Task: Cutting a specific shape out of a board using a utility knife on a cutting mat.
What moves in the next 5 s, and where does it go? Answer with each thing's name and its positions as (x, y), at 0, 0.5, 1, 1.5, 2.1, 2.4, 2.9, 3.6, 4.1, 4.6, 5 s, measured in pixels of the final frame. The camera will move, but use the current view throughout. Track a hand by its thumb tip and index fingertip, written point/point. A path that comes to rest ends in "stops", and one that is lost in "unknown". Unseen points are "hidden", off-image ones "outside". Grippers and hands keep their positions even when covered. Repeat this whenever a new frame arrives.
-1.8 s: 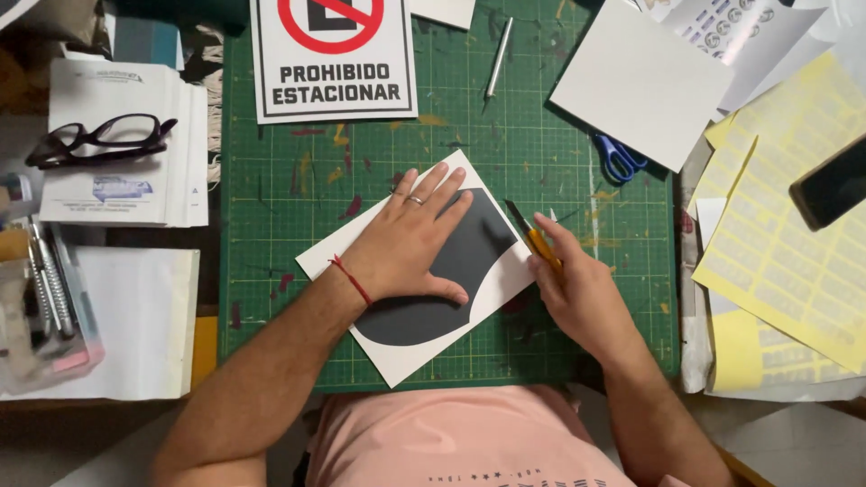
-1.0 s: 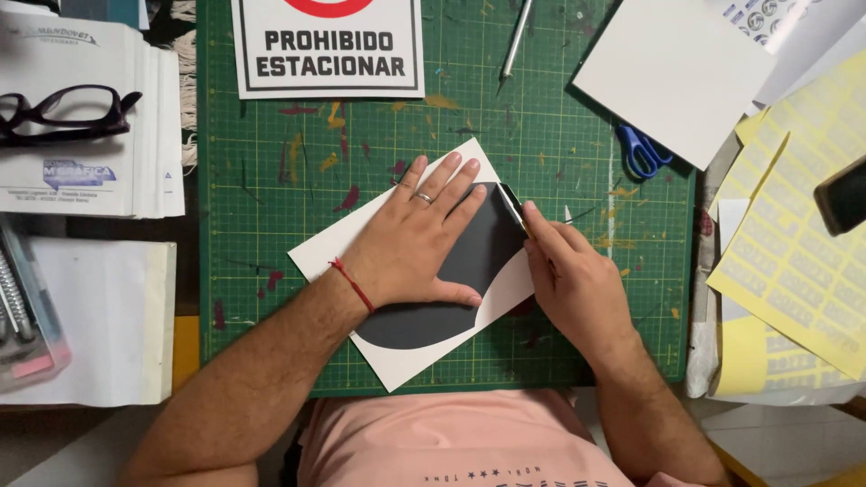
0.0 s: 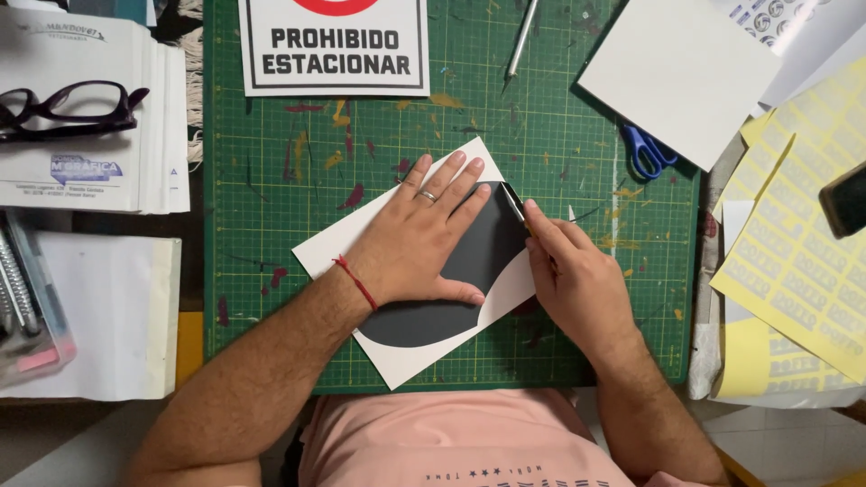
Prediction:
white board with dark gray shape: (432, 261) (431, 261) (431, 261) (431, 261) (431, 261) (431, 261) (431, 261) (429, 262) (443, 245) (444, 243) (443, 224)
yellow utility knife: (533, 234) (532, 233) (532, 235) (531, 235) (532, 235) (533, 235) (532, 234) (574, 239) (593, 298) (605, 266) (582, 273)
right hand: (529, 246)/(527, 201) (529, 246)/(526, 200) (529, 247)/(526, 202) (528, 248)/(524, 202) (527, 248)/(520, 198) (526, 247)/(521, 197) (526, 247)/(522, 196) (552, 256)/(567, 196) (575, 317)/(594, 263) (589, 281)/(611, 232) (571, 291)/(578, 238)

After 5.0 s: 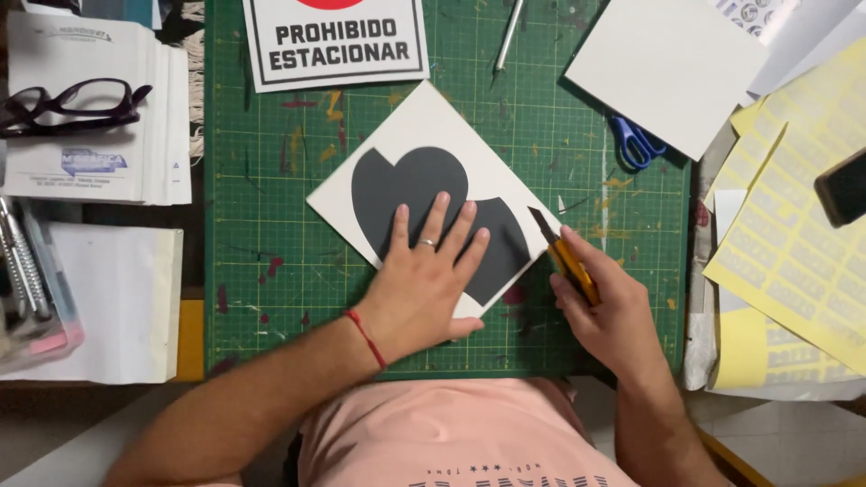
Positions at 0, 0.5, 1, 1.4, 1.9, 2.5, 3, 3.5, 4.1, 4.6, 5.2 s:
white board with dark gray shape: (434, 216) (437, 196) (440, 193) (440, 208) (436, 225) stops
yellow utility knife: (570, 262) (539, 252) (537, 249) (546, 255) (549, 259) (539, 255) (542, 248) stops
left hand: (474, 327)/(484, 233) (480, 291)/(488, 203) (489, 247)/(479, 149) (499, 254)/(458, 164) (517, 251)/(435, 184) (498, 263)/(481, 155) stops
right hand: (559, 281)/(565, 228) (532, 271)/(531, 225) (536, 267)/(534, 226) (544, 272)/(542, 234) (546, 269)/(546, 237) (542, 268)/(530, 238) (549, 260)/(531, 234) (548, 257)/(533, 235) (545, 261)/(529, 231) stops

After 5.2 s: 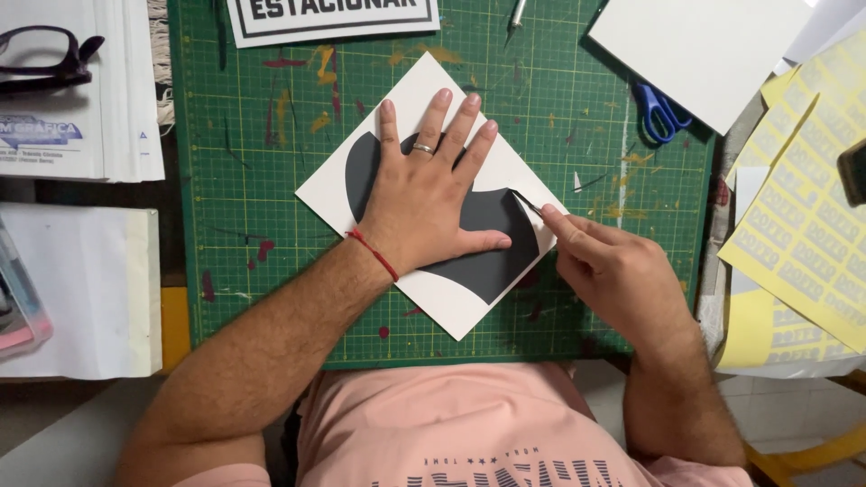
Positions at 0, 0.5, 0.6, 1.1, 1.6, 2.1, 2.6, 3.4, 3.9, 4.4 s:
yellow utility knife: (558, 226) (558, 227) (558, 228) (558, 232) (559, 236) (558, 239) (558, 244) (560, 252) (560, 255) (560, 260)
right hand: (562, 247)/(543, 214) (564, 249)/(544, 216) (563, 251)/(545, 218) (564, 256)/(548, 219) (564, 261)/(548, 220) (566, 264)/(549, 223) (564, 269)/(550, 226) (564, 275)/(553, 231) (565, 281)/(554, 230) (567, 282)/(556, 234)

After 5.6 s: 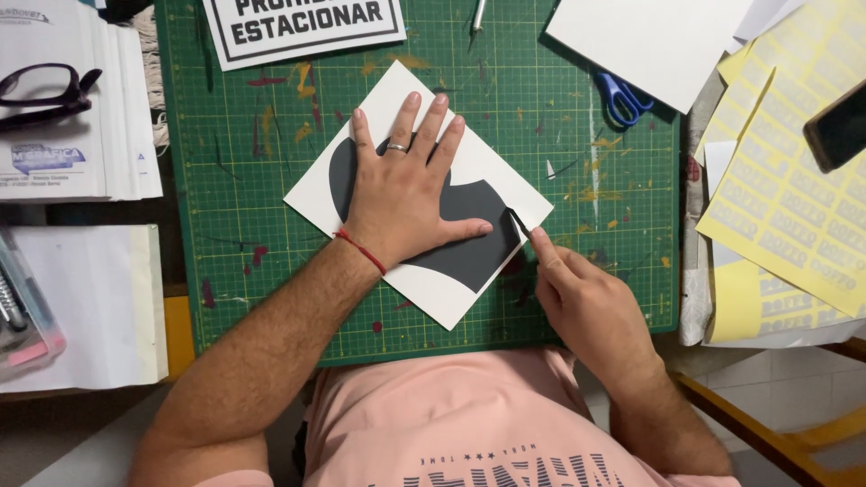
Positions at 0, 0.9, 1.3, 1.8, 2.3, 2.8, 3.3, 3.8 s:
yellow utility knife: (540, 253) (543, 261) (543, 267) (545, 273) (544, 279) (542, 291) (566, 256) (539, 213)
right hand: (545, 278)/(535, 229) (543, 287)/(538, 238) (542, 294)/(539, 244) (542, 301)/(542, 252) (540, 310)/(542, 262) (543, 326)/(544, 281) (572, 278)/(565, 239) (544, 230)/(525, 193)

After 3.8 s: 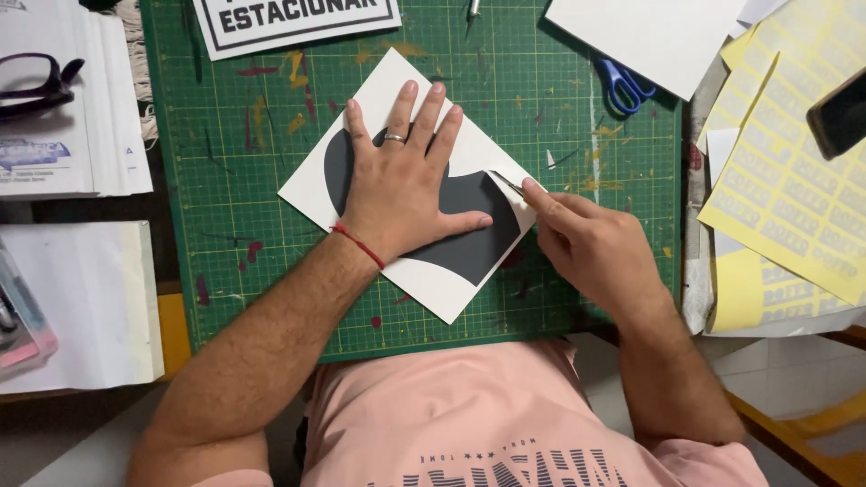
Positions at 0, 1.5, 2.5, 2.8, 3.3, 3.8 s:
yellow utility knife: (539, 204) (536, 218) (542, 233) (543, 238) (543, 250) (543, 263)
right hand: (543, 221)/(524, 184) (542, 237)/(522, 193) (547, 259)/(530, 207) (549, 269)/(532, 214) (548, 284)/(536, 227) (556, 302)/(543, 245)

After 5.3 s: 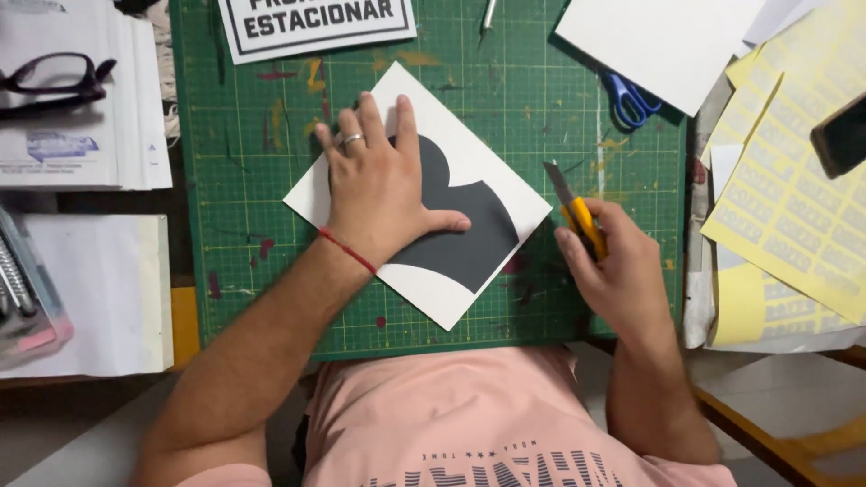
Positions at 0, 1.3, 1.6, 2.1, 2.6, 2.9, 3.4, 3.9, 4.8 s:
white board with dark gray shape: (419, 199) (434, 182) stops
yellow utility knife: (582, 219) (527, 249) (506, 237) (506, 234) (505, 234) (505, 234) (504, 233) (508, 235) (513, 239)
left hand: (470, 229)/(398, 98) (467, 222)/(447, 104) (475, 254)/(433, 124) (479, 255)/(429, 125) stops
right hand: (562, 235)/(574, 210) (527, 276)/(527, 231) (508, 262)/(502, 220) (510, 255)/(502, 215) (509, 257)/(500, 215) (508, 258)/(497, 212) (512, 263)/(494, 210) (517, 263)/(495, 215) (524, 269)/(501, 221)

